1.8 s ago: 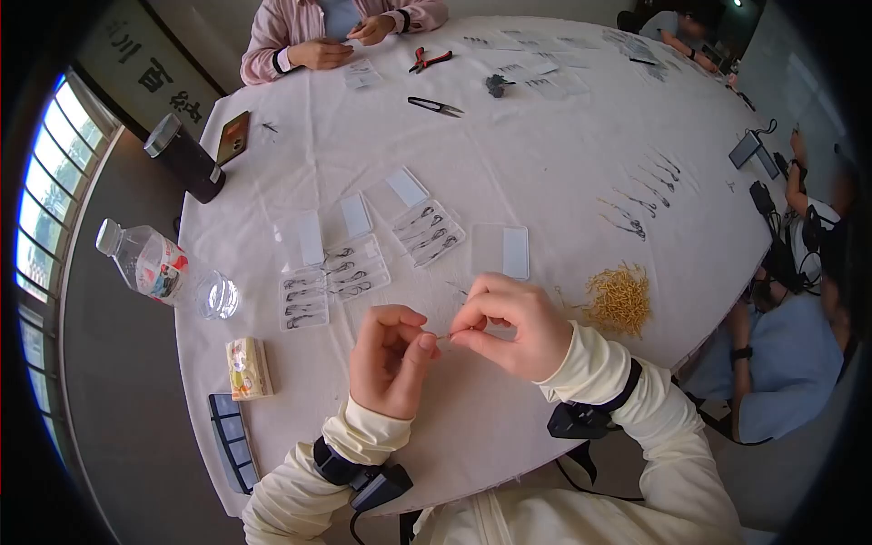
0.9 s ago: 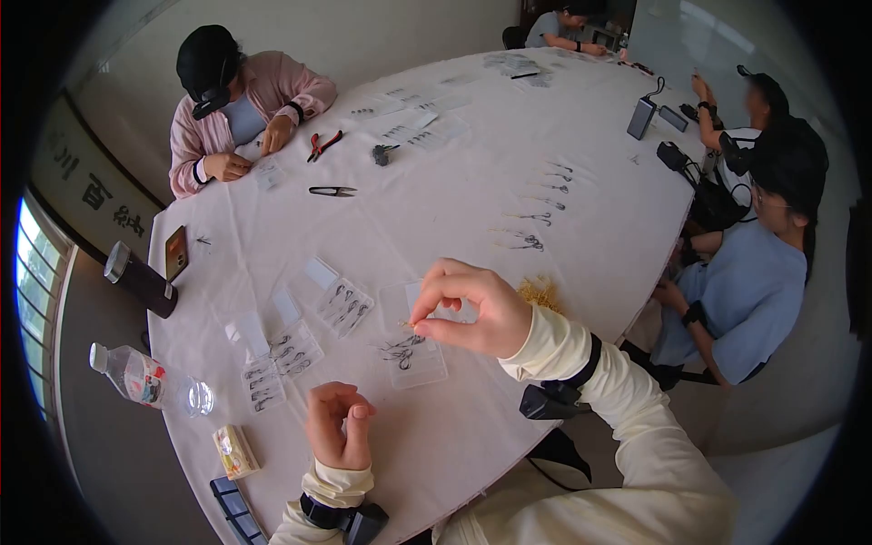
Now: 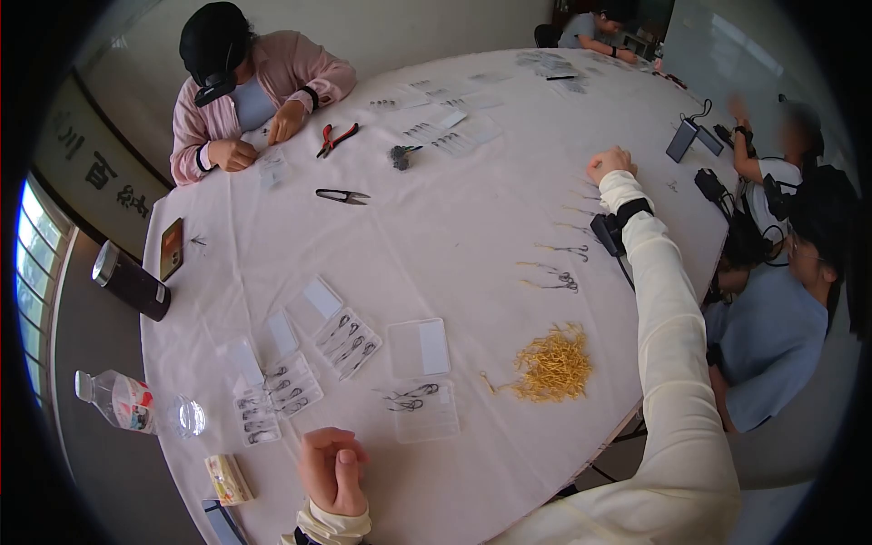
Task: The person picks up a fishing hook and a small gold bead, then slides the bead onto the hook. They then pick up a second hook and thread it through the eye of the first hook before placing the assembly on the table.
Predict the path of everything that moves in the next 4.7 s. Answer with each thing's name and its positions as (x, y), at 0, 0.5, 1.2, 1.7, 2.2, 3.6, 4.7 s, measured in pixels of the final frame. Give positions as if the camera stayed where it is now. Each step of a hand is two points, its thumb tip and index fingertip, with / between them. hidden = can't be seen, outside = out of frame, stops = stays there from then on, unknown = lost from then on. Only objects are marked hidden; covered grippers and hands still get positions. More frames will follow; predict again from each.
black double fishing hook on cord: hidden hidden hidden hidden hidden (376, 456) (392, 445)
left hand: (345, 447)/(342, 435) (344, 450)/(347, 441) (366, 461)/(364, 449) (377, 462)/(373, 456) (353, 449)/(363, 444) (377, 457)/(378, 442) (386, 457)/(387, 447)
right hand: (592, 172)/(592, 170) (530, 348)/(527, 333) (452, 417)/(443, 421) (393, 417)/(374, 407) (398, 390)/(396, 384) (393, 447)/(383, 433) (388, 432)/(379, 420)

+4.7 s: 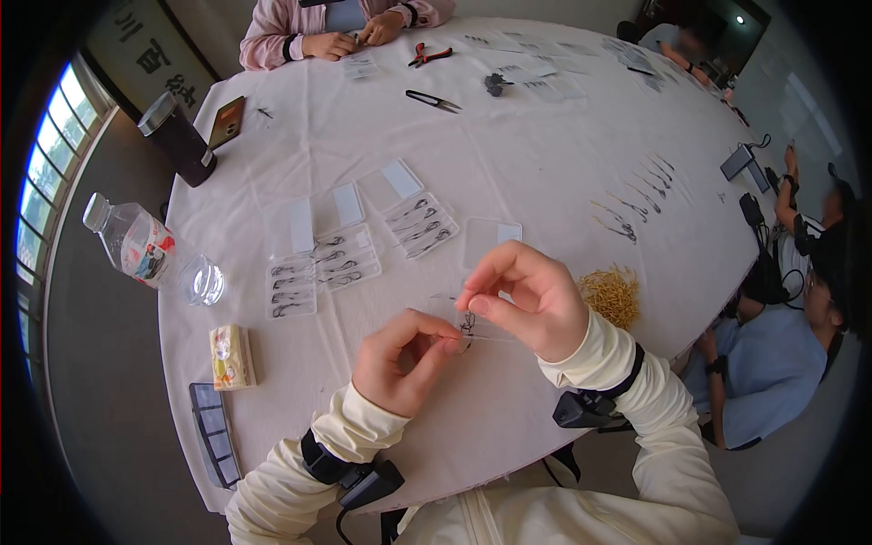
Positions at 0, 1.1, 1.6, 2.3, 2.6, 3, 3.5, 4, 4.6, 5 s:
small gold bead connector: hidden hidden hidden hidden (434, 319) (439, 317) (444, 322) (449, 325) (453, 329) hidden
black double fishing hook on cord: (467, 326) (466, 335) (466, 320) (471, 320) (458, 338) (461, 335) (464, 340) (466, 341) (465, 335) (475, 345)
black double fishing hook on cord: hidden hidden (450, 324) (418, 288) stops
left hand: (447, 345)/(452, 333) (456, 346)/(455, 338) (440, 332)/(441, 324) (430, 325)/(414, 309) (429, 328)/(414, 318) (436, 330)/(432, 323) (435, 332)/(436, 324) (433, 332)/(436, 322) (443, 344)/(447, 326) (453, 346)/(455, 336)
right hand: (478, 302)/(473, 286) (471, 312)/(466, 291) (476, 306)/(471, 287) (481, 307)/(476, 295) (459, 326)/(450, 313) (463, 320)/(463, 291) (461, 329)/(467, 290) (462, 330)/(463, 290) (466, 318)/(460, 315) (458, 334)/(451, 327)

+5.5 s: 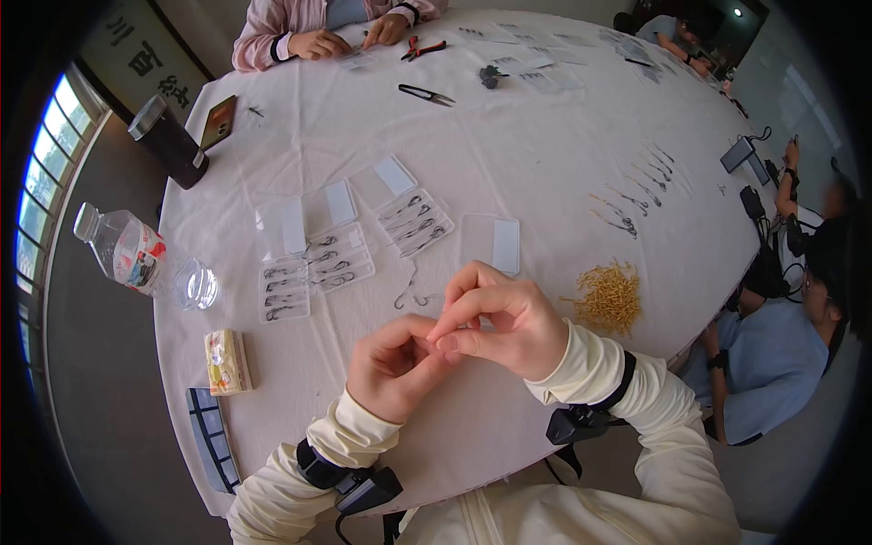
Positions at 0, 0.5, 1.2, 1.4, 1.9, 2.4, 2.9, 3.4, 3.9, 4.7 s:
black double fishing hook on cord: hidden hidden (455, 357) (460, 343) (459, 342) (458, 343) (450, 342) (445, 332) (442, 335) (437, 340)
left hand: (453, 352)/(456, 340) (448, 348)/(451, 341) (444, 347)/(441, 348) (446, 342)/(443, 343) (445, 342)/(441, 343) (443, 341)/(440, 340) (440, 337)/(437, 338) (432, 334)/(430, 335) (441, 351)/(439, 349) (401, 328)/(404, 325)
right hand: (448, 349)/(438, 338) (447, 351)/(440, 339) (452, 338)/(451, 330) (454, 327)/(455, 319) (452, 326)/(459, 322) (453, 326)/(459, 319) (451, 331)/(455, 322) (460, 319)/(464, 317) (455, 345)/(462, 344) (455, 332)/(431, 340)

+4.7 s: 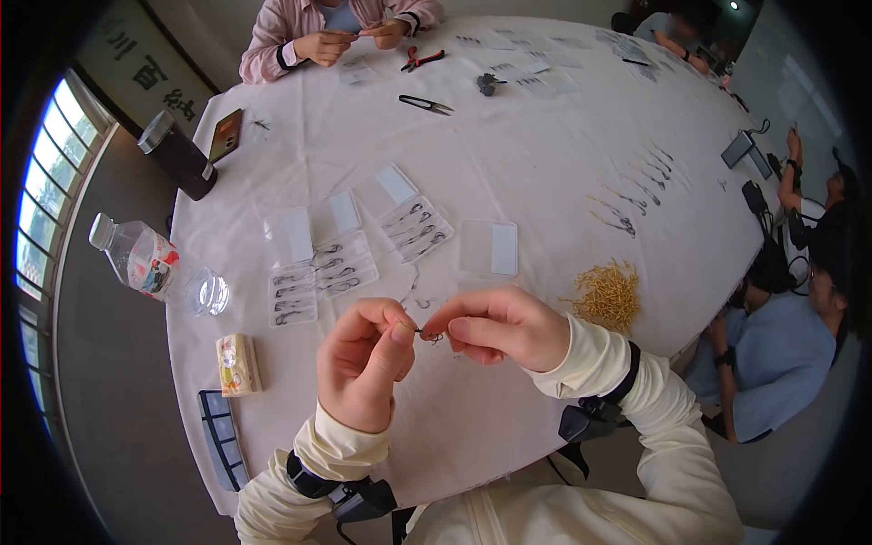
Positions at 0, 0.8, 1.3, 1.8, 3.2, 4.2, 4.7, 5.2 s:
left hand: (400, 326)/(403, 324) (400, 327)/(403, 320) (407, 324)/(413, 320) (400, 326)/(411, 320) (423, 333)/(416, 333) (422, 334)/(425, 326) (410, 323)/(416, 322) (397, 318)/(412, 319)
right hand: (452, 330)/(430, 339) (450, 327)/(434, 340) (452, 321)/(438, 335) (451, 332)/(445, 314) (453, 322)/(459, 318) (448, 332)/(462, 319) (464, 310)/(462, 307) (445, 335)/(426, 316)

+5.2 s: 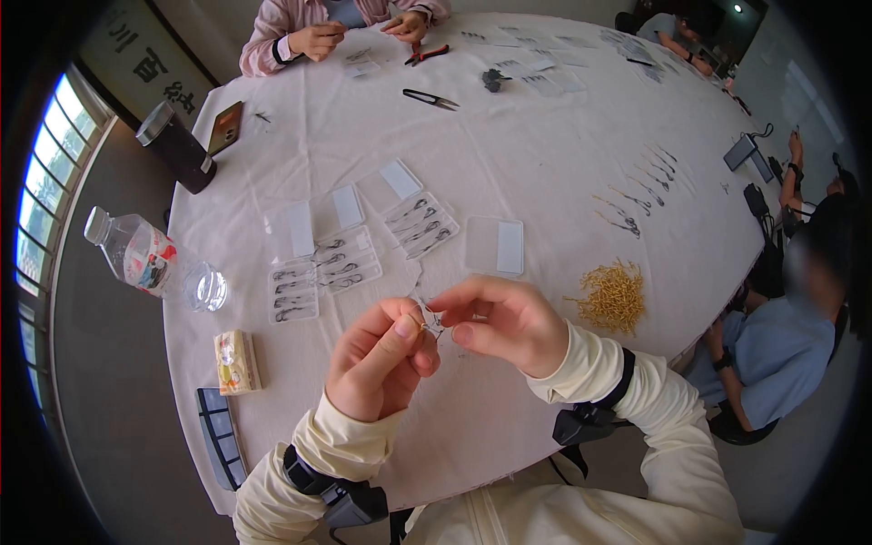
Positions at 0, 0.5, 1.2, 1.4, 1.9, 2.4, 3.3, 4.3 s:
small gold bead connector: (417, 323) (424, 327) (433, 333) (428, 329) (429, 332) (443, 340) (450, 342) (426, 332)
black double fishing hook on cord: (435, 327) (452, 343) (450, 341) (443, 333) (445, 342) (454, 340) (459, 346) (440, 330)
right hand: (453, 334)/(433, 315) (462, 338)/(454, 326) (466, 344)/(466, 337) (469, 340)/(467, 336) (460, 355)/(456, 344) (463, 354)/(465, 351) (463, 334)/(469, 331) (463, 332)/(439, 345)

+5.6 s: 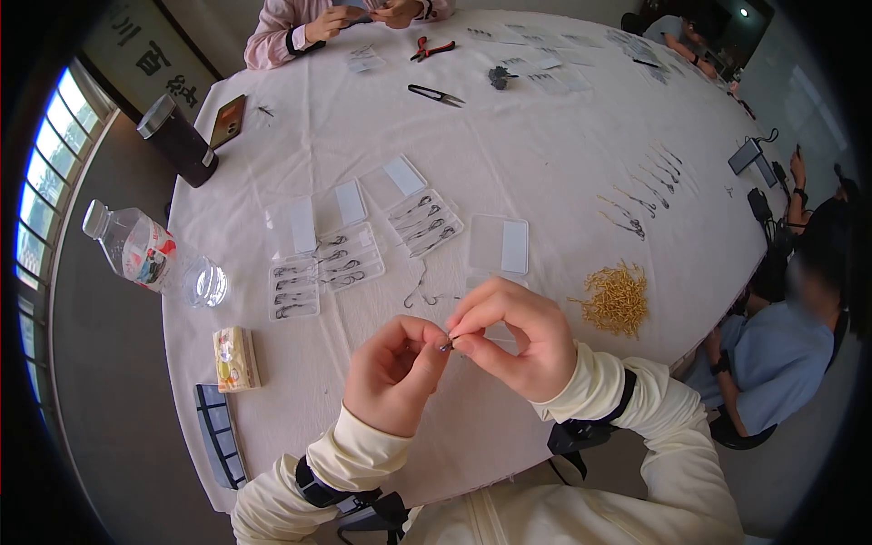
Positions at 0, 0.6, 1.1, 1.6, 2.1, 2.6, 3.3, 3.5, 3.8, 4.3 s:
small gold bead connector: hidden hidden hidden (442, 338) (440, 336) (453, 344) (450, 347) (454, 352) (462, 353) (455, 343)
black double fishing hook on cord: (446, 345) (453, 335) (456, 334) (460, 334) (452, 336) (463, 334) (461, 344) (464, 349) (469, 345) (479, 319)
left hand: (441, 340)/(442, 346) (439, 343)/(434, 341) (441, 343)/(451, 337) (437, 333)/(436, 329) (434, 333)/(433, 332) (443, 338)/(443, 339) (441, 344)/(444, 341) (445, 349)/(447, 346) (451, 353)/(452, 347) (446, 345)/(446, 334)
right hand: (463, 341)/(466, 334) (467, 341)/(477, 332) (468, 345)/(486, 335) (480, 320)/(465, 312) (474, 326)/(450, 352) (477, 322)/(453, 338) (473, 318)/(460, 362) (474, 322)/(462, 360) (479, 328)/(465, 353) (500, 311)/(489, 310)

